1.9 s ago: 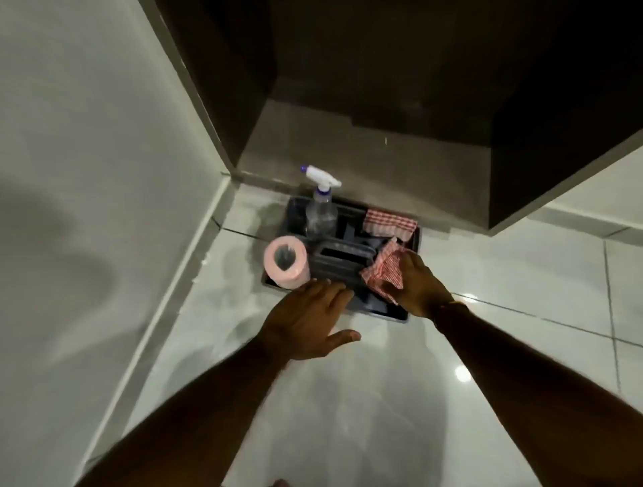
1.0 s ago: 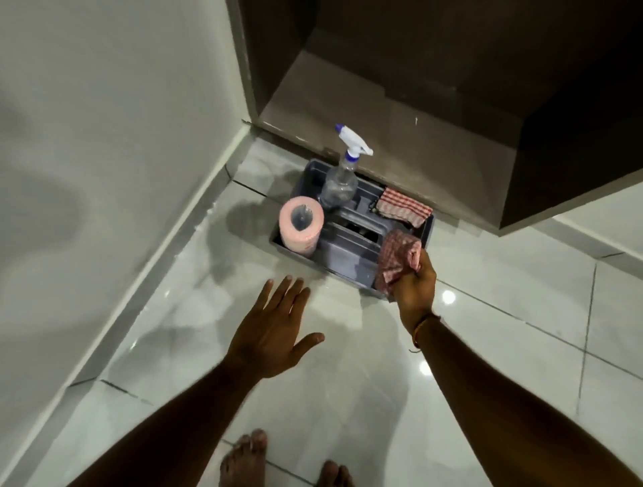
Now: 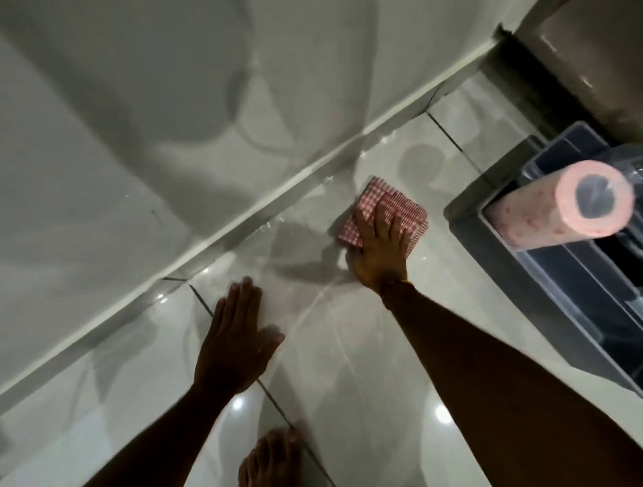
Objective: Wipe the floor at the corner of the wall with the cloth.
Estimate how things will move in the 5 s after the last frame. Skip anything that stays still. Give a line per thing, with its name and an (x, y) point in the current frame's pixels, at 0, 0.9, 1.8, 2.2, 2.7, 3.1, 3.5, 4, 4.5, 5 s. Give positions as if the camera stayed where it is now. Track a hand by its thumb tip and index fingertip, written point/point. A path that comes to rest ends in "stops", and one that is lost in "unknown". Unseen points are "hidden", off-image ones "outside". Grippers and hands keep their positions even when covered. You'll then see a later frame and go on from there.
red and white checked cloth: (386, 215) (345, 196) (365, 185) (428, 134) (295, 231) (239, 267) (264, 244) (427, 139) (286, 234) (235, 265)
left hand: (280, 331)/(255, 291) (283, 324)/(256, 283) (275, 332)/(230, 282) (275, 330)/(230, 281) (275, 336)/(229, 288) (254, 338)/(218, 300) (255, 338)/(217, 297) (255, 323)/(216, 285) (256, 324)/(216, 284) (243, 332)/(201, 301)
right hand: (346, 249)/(357, 211) (312, 212)/(318, 187) (320, 187)/(348, 165) (398, 141)/(411, 133) (264, 262)/(276, 219) (221, 312)/(209, 272) (251, 280)/(239, 253) (399, 144)/(411, 126) (261, 264)/(263, 236) (216, 311)/(207, 281)

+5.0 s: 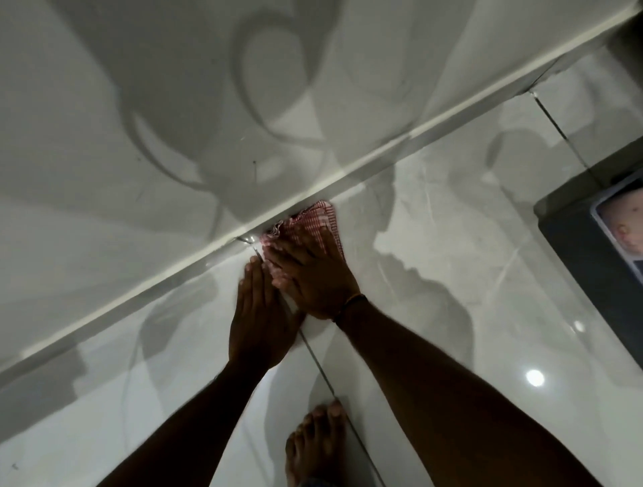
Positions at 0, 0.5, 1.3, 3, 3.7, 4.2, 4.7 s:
red and white checked cloth: (301, 236) (403, 187) (421, 179) (507, 133) (293, 240) (453, 158) (506, 130)
left hand: (301, 303)/(264, 267) (312, 298)/(272, 256) (312, 290)/(271, 252) (303, 288)/(261, 255) (293, 307)/(252, 271) (294, 307)/(250, 265) (294, 304)/(250, 264)
right hand: (280, 278)/(272, 248) (371, 216)/(371, 191) (385, 206)/(389, 182) (480, 141)/(497, 123) (281, 283)/(267, 249) (426, 180)/(433, 154) (461, 144)/(489, 122)

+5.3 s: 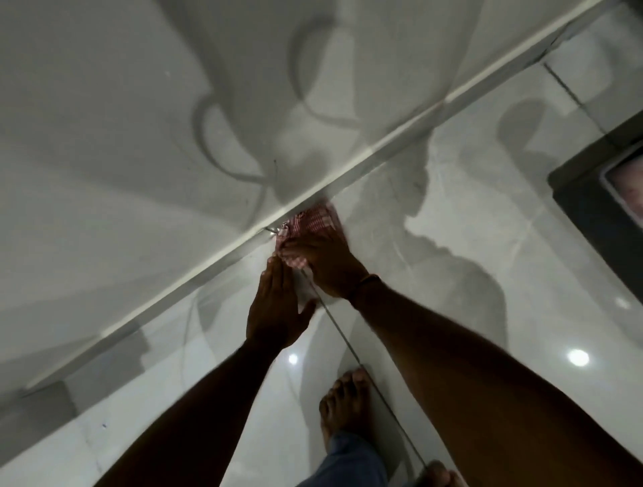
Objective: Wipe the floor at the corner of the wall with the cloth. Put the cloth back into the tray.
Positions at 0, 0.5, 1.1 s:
red and white checked cloth: (308, 233) outside outside
left hand: (317, 301)/(284, 262) (509, 355)/(513, 253) outside
right hand: (307, 257)/(285, 247) outside outside

